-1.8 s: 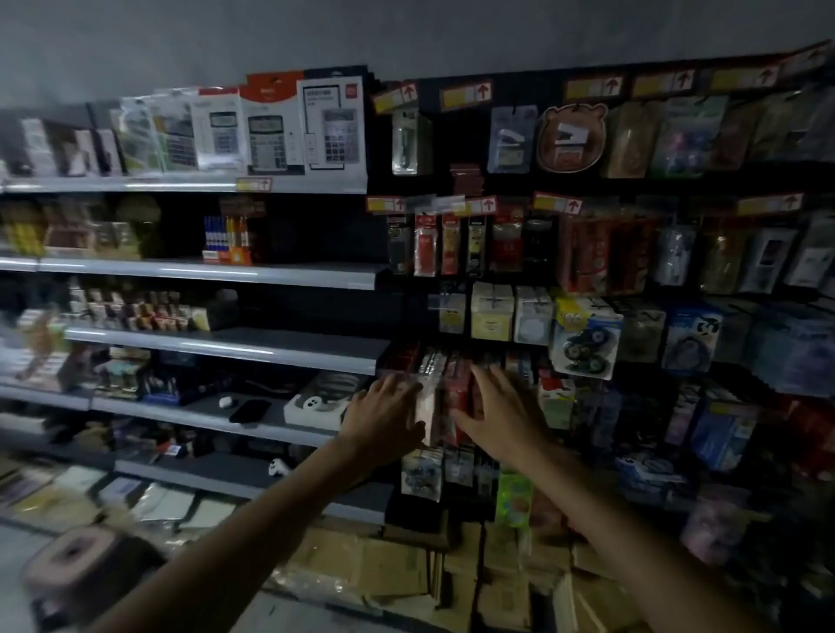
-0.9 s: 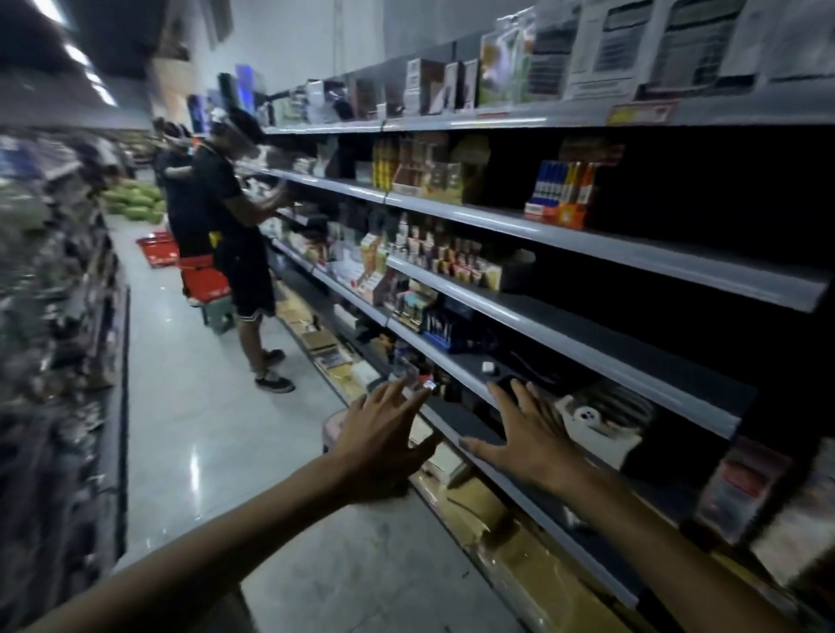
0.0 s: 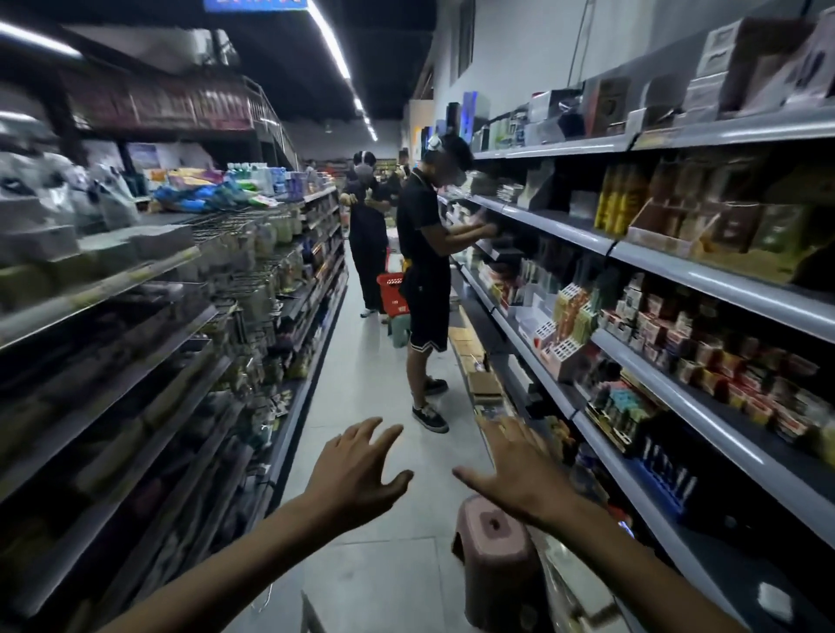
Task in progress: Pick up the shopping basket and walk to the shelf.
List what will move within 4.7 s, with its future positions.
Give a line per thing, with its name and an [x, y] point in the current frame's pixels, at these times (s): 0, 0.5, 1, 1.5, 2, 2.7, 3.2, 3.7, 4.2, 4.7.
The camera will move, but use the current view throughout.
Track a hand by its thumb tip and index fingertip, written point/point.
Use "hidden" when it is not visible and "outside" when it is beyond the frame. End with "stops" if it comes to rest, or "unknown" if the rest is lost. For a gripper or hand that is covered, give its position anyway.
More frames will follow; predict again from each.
left hand: [413, 469]/[399, 420] [357, 395]/[343, 368] [312, 335]/[301, 318] [303, 303]/[295, 290] [286, 289]/[278, 278] [277, 278]/[273, 272] [292, 278]/[289, 274] [306, 275]/[304, 272] [327, 262]/[325, 259] [331, 260]/[330, 256]
right hand: [455, 463]/[479, 412] [389, 381]/[403, 351] [336, 324]/[347, 304] [320, 295]/[329, 284] [294, 284]/[302, 274] [281, 279]/[286, 276] [304, 273]/[315, 273] [322, 272]/[330, 269] [343, 263]/[351, 261] [346, 265]/[354, 263]

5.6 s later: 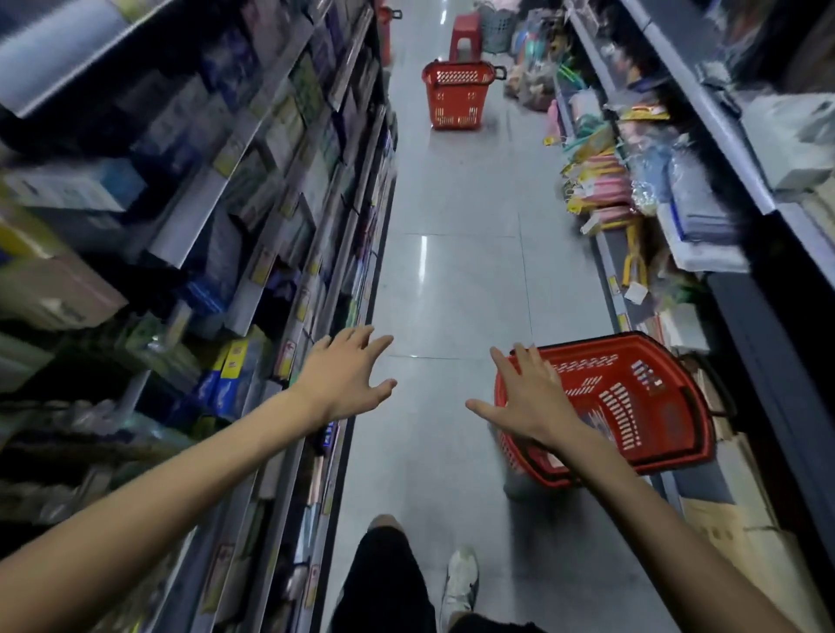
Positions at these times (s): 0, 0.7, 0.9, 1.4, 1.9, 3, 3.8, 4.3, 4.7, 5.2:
red shopping basket: [458, 93] [458, 93] [458, 93] [458, 93] [458, 93] [458, 93] [458, 93] [459, 96] [461, 109] [464, 82]
left hand: [394, 379]/[388, 330] [414, 175]/[411, 151] [425, 147]/[424, 127] [447, 89]/[446, 74] [445, 58]/[442, 48] outside [439, 22]/[435, 25] [432, 67]/[426, 64] [431, 78]/[425, 66] [438, 40]/[434, 32]
right hand: [469, 397]/[496, 344] [463, 195]/[484, 175] [473, 166]/[494, 150] [487, 95]/[502, 90] [482, 51]/[495, 49] outside [473, 8]/[478, 12] [479, 58]/[487, 57] [485, 77]/[496, 69] [497, 42]/[507, 39]

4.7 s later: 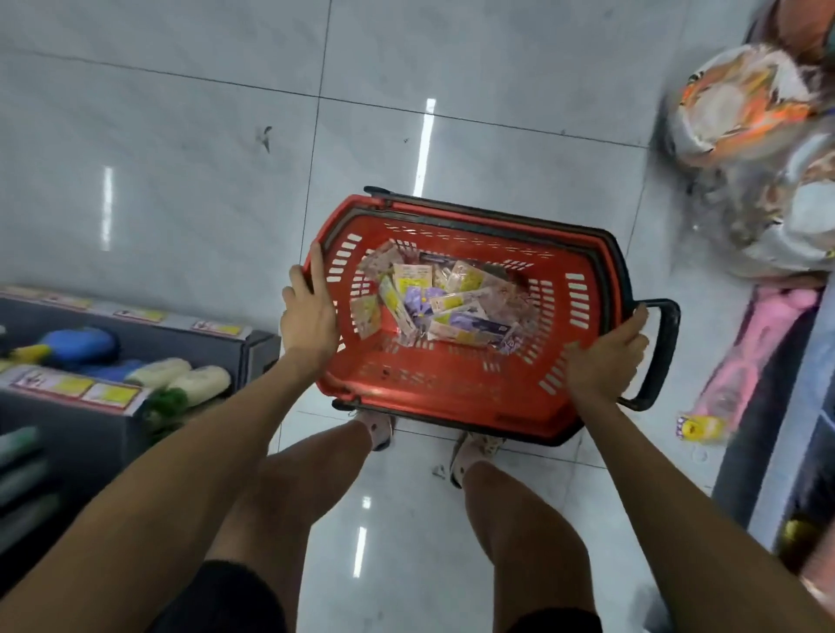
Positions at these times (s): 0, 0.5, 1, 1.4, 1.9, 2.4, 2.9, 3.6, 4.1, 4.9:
red shopping basket: [467, 317] [480, 348] outside outside outside outside outside outside outside outside
left hand: [344, 305]/[313, 247] [332, 320]/[309, 237] unknown
right hand: [576, 342]/[641, 315] [700, 425]/[781, 394] outside outside outside outside outside outside outside outside

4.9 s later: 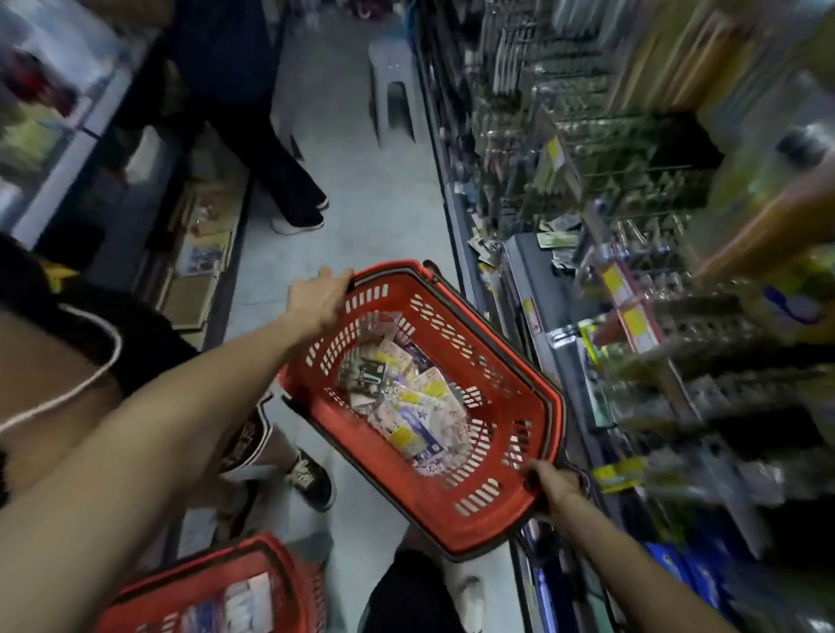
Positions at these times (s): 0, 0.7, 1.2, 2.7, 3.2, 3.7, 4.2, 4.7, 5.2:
red shopping basket: [424, 405] [369, 230] [374, 152] [380, 63] [388, 44] [395, 26] [382, 20] [358, 14] [367, 3]
left hand: [346, 306]/[345, 280] [276, 199]/[265, 187] [294, 124]/[283, 112] unknown
right hand: [517, 474]/[524, 485] [461, 212]/[476, 228] [444, 134]/[456, 148] [420, 41]/[424, 55] unknown

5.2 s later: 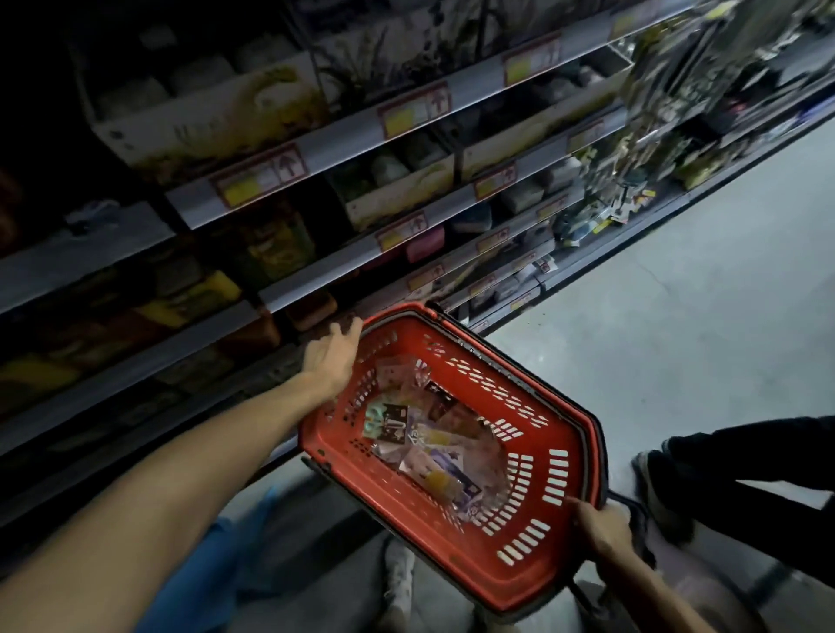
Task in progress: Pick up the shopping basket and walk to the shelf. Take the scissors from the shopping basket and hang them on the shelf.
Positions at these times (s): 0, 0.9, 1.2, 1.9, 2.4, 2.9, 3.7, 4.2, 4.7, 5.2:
red shopping basket: [451, 454] [396, 453] [378, 425] [377, 431] [375, 425] [359, 427] [344, 433] stops
pack of mint-green scissors: [388, 422] [388, 422] [388, 422] [388, 422] [388, 422] [388, 422] [388, 422] [313, 407] [287, 430] [214, 417]
left hand: [336, 356]/[351, 316] [306, 480]/[300, 430] [331, 525]/[307, 482] [328, 525]/[298, 489] [329, 514]/[309, 511] [325, 516]/[281, 507] [308, 450]/[304, 435] [311, 451]/[309, 445] [328, 447]/[310, 401] [285, 407]/[280, 400]
right hand: [563, 503]/[571, 514] [477, 521]/[487, 532] [430, 489]/[441, 502] [473, 478]/[471, 466] [469, 425]/[479, 410] [454, 432]/[468, 395] [342, 410]/[357, 421] [349, 409]/[351, 416] [360, 393]/[358, 403] [322, 348]/[328, 354]

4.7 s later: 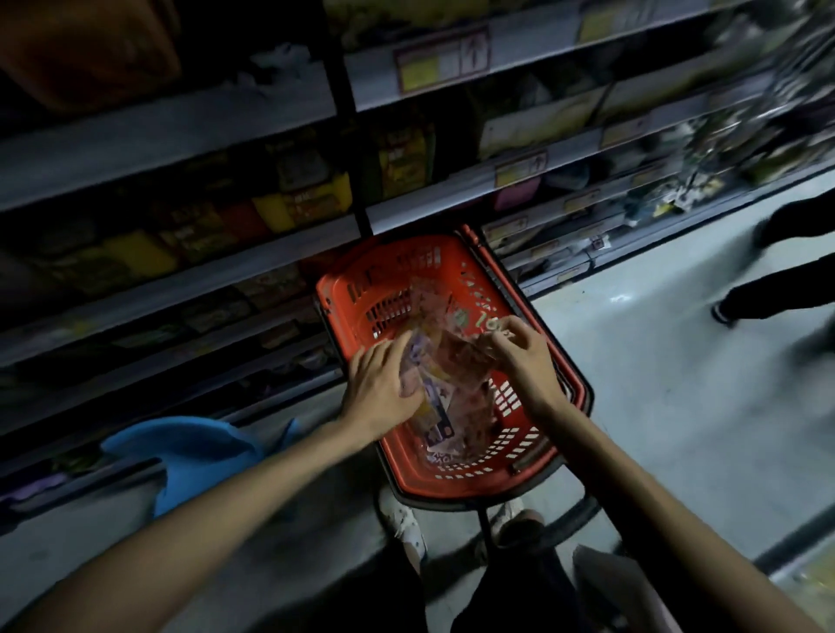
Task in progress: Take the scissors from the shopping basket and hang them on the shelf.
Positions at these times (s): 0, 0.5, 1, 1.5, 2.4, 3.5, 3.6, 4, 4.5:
pack of mint-green scissors: [459, 352] [426, 317] [379, 343] [376, 351] [509, 218] outside outside hidden hidden
pack of mint-green scissors: hidden hidden hidden hidden [604, 194] outside hidden hidden hidden
left hand: [426, 383]/[406, 335] [414, 333]/[409, 325] [377, 357]/[374, 346] [375, 362]/[372, 352] [543, 194]/[534, 176] outside outside unknown
right hand: [486, 332]/[485, 342] [476, 275]/[468, 284] [432, 419]/[437, 416] [421, 418]/[431, 418] [606, 291]/[620, 264] unknown

